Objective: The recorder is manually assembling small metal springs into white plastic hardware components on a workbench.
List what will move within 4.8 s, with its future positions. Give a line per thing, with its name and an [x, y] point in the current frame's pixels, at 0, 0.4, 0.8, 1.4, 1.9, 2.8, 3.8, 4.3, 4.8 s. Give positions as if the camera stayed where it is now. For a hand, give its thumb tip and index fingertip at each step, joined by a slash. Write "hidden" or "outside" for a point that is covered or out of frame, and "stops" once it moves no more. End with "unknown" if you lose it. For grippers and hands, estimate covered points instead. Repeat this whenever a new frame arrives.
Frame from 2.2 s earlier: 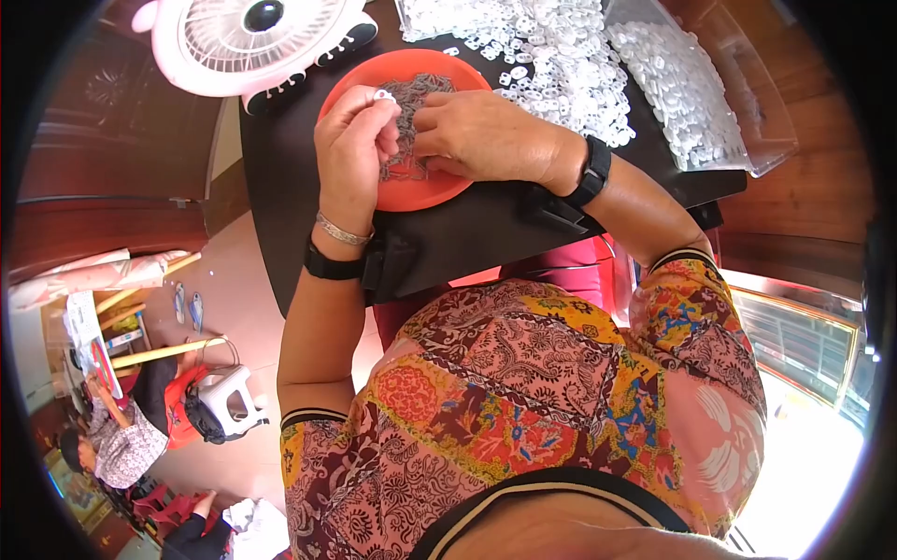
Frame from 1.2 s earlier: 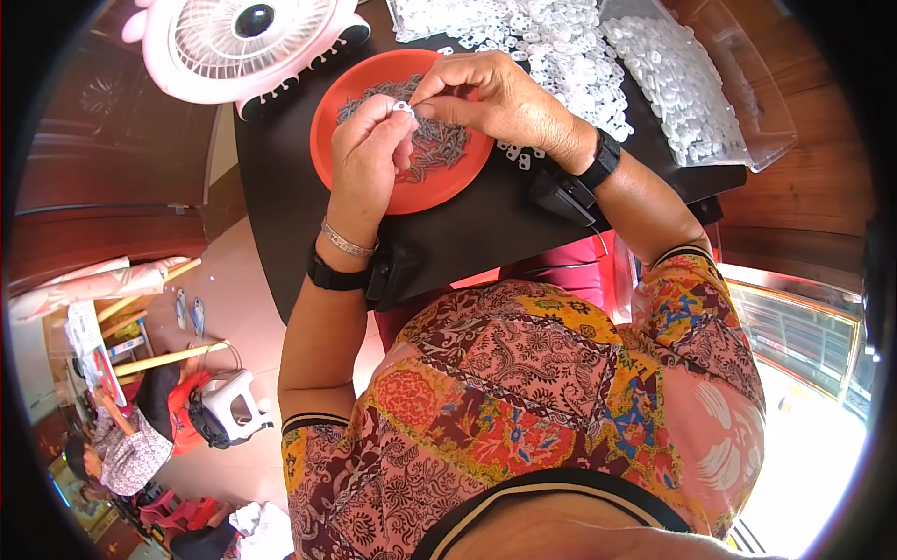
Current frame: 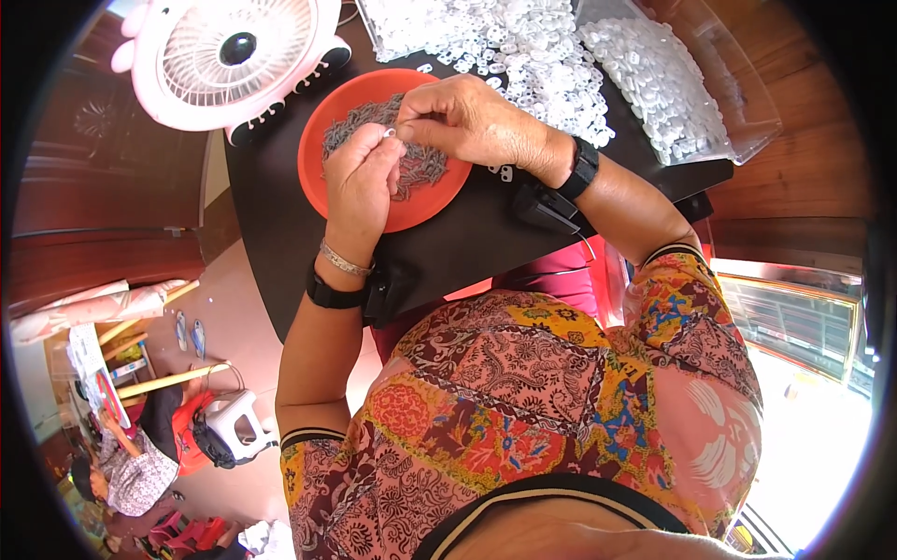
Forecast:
white plastic two-hole cover piece: hidden hidden hidden [404, 134] [401, 108] [396, 118] [398, 120] [390, 122] [393, 128]
left hand: [393, 141]/[399, 155] [380, 129]/[390, 145] stops
right hand: [406, 130]/[413, 125] [493, 67]/[488, 60] [486, 78]/[484, 71] [410, 129]/[391, 123] [409, 116]/[398, 111] [405, 116]/[395, 110] [405, 116]/[395, 112] [402, 137]/[387, 117] [406, 147]/[383, 119]

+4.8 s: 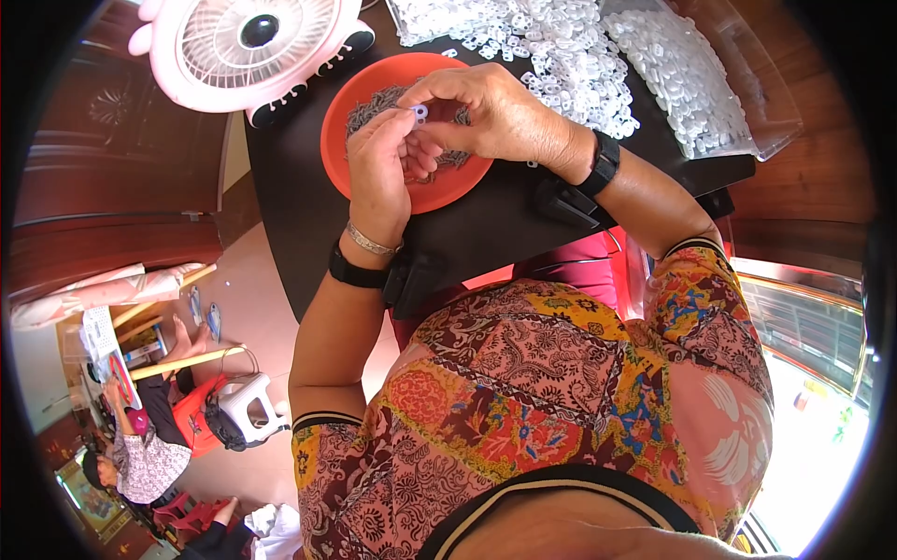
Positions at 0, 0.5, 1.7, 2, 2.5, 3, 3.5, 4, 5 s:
left hand: [401, 112]/[426, 121] [404, 114]/[433, 116] [398, 114]/[423, 115] [404, 112]/[425, 121] [409, 120]/[430, 131] [381, 106]/[400, 104] [382, 109]/[405, 111] [377, 106]/[399, 108] [468, 120]/[465, 102]
right hand: [432, 131]/[409, 103] [425, 132]/[406, 106] [419, 143]/[386, 97] [425, 137]/[411, 106] [430, 135]/[421, 120] unknown

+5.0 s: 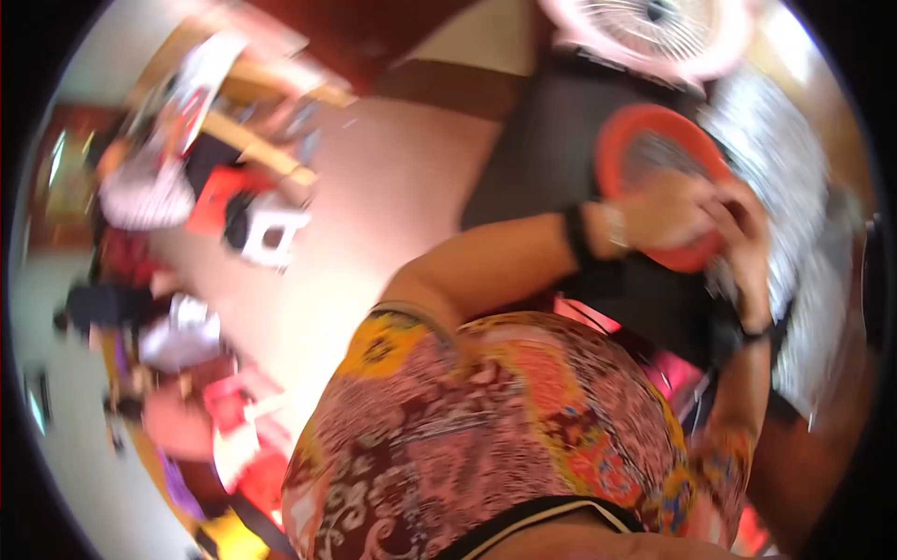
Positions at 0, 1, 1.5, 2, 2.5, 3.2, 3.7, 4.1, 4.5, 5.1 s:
white plastic two-hole base piece: hidden hidden hidden [643, 91] [671, 139] [698, 191] [699, 195] [697, 201] stops
red plastic bowl of metal springs: [664, 185] [664, 185] [664, 185] [672, 197] [705, 243] stops
left hand: [707, 225]/[712, 210] [708, 220]/[704, 218] [711, 236]/[700, 226] [645, 100]/[648, 106] [671, 148]/[668, 151] [697, 194]/[689, 210] [697, 197]/[686, 211] [694, 204]/[685, 216] stops
right hand: [712, 204]/[712, 193] [736, 202]/[731, 192] [728, 221]/[728, 210] [664, 228]/[666, 210] [685, 197]/[691, 191] [723, 186]/[708, 197] [716, 188]/[701, 192] [705, 188]/[696, 198] [711, 192]/[695, 196] [707, 198]/[701, 203]

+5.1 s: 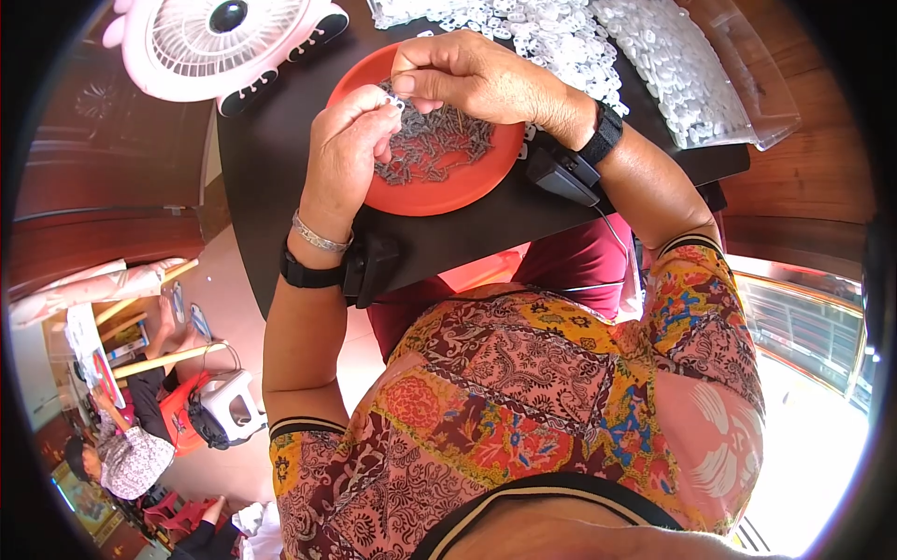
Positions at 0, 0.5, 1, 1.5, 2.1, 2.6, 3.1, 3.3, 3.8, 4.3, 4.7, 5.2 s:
white plastic two-hole base piece: [397, 104] [400, 107] [383, 96] [356, 85] [394, 87] [414, 91] [422, 94] stops
white plastic two-hole cover piece: hidden hidden hidden hidden hidden [458, 39] [432, 80] stops
left hand: [392, 110]/[394, 126] [398, 109]/[402, 130] [379, 102]/[388, 123] [357, 88]/[366, 108] [390, 92]/[399, 113] [413, 94]/[419, 117] [420, 98]/[426, 122] stops
right hand: [398, 87]/[410, 94] [393, 93]/[406, 94] [461, 20]/[467, 18] [507, 29]/[507, 25] [498, 52]/[495, 46] [462, 35]/[448, 31] [439, 70]/[422, 71] [442, 71]/[425, 70] [437, 74]/[423, 73] stops

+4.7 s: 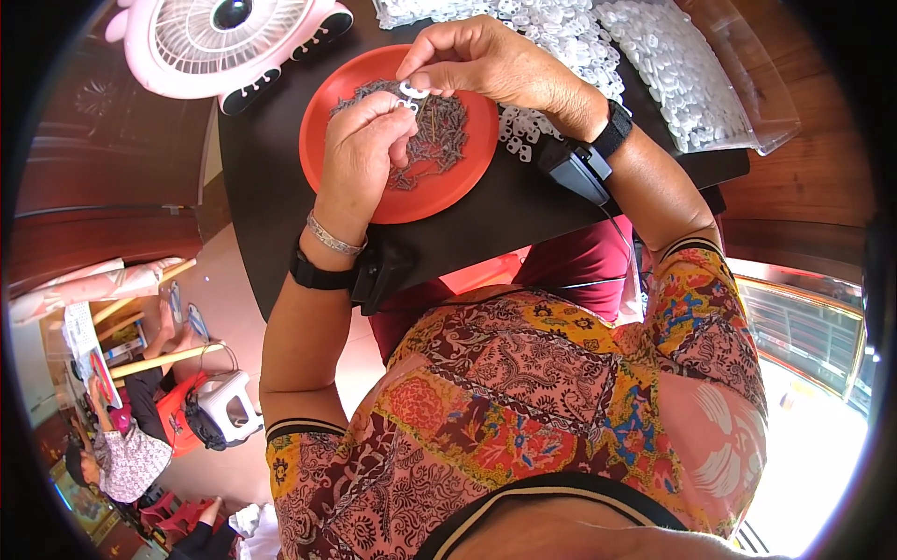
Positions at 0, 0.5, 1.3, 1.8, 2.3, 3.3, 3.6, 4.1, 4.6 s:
white plastic two-hole base piece: [408, 105] [406, 104] [403, 98] [391, 92] [391, 94] [380, 88] stops
white plastic two-hole cover piece: [413, 90] [413, 88] [410, 94] [392, 88] [391, 90] [380, 85] stops
left hand: [406, 111]/[410, 136] [404, 108]/[408, 133] [402, 107]/[411, 128] [383, 95]/[405, 107] [382, 91]/[406, 100] [372, 86]/[387, 93] [378, 85]/[392, 96] [368, 97]/[385, 108] [375, 101]/[386, 115]
right hand: [415, 82]/[402, 81] [414, 81]/[401, 80] [411, 87]/[395, 85] [408, 113]/[382, 82] [402, 124]/[380, 79] [392, 110]/[402, 103] [394, 107]/[404, 118] stops

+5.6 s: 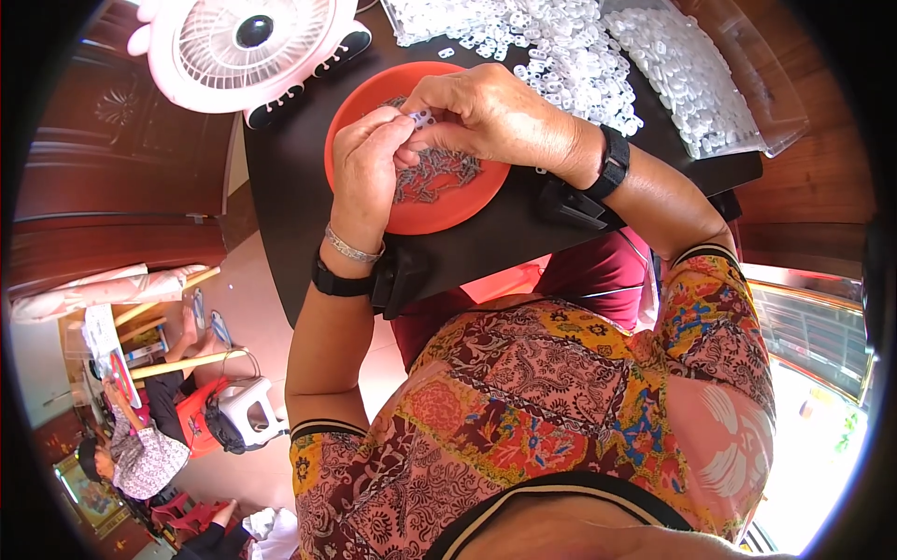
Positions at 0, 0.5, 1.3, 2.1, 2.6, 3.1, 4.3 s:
left hand: [404, 119]/[420, 133] [398, 117]/[415, 138] [387, 121]/[410, 133] [286, 380]/[279, 344] outside unknown
right hand: [423, 143]/[415, 114] [421, 154]/[409, 114] [414, 152]/[409, 128] outside [645, 6]/[659, 7] [607, 114]/[609, 106] [447, 59]/[449, 54]

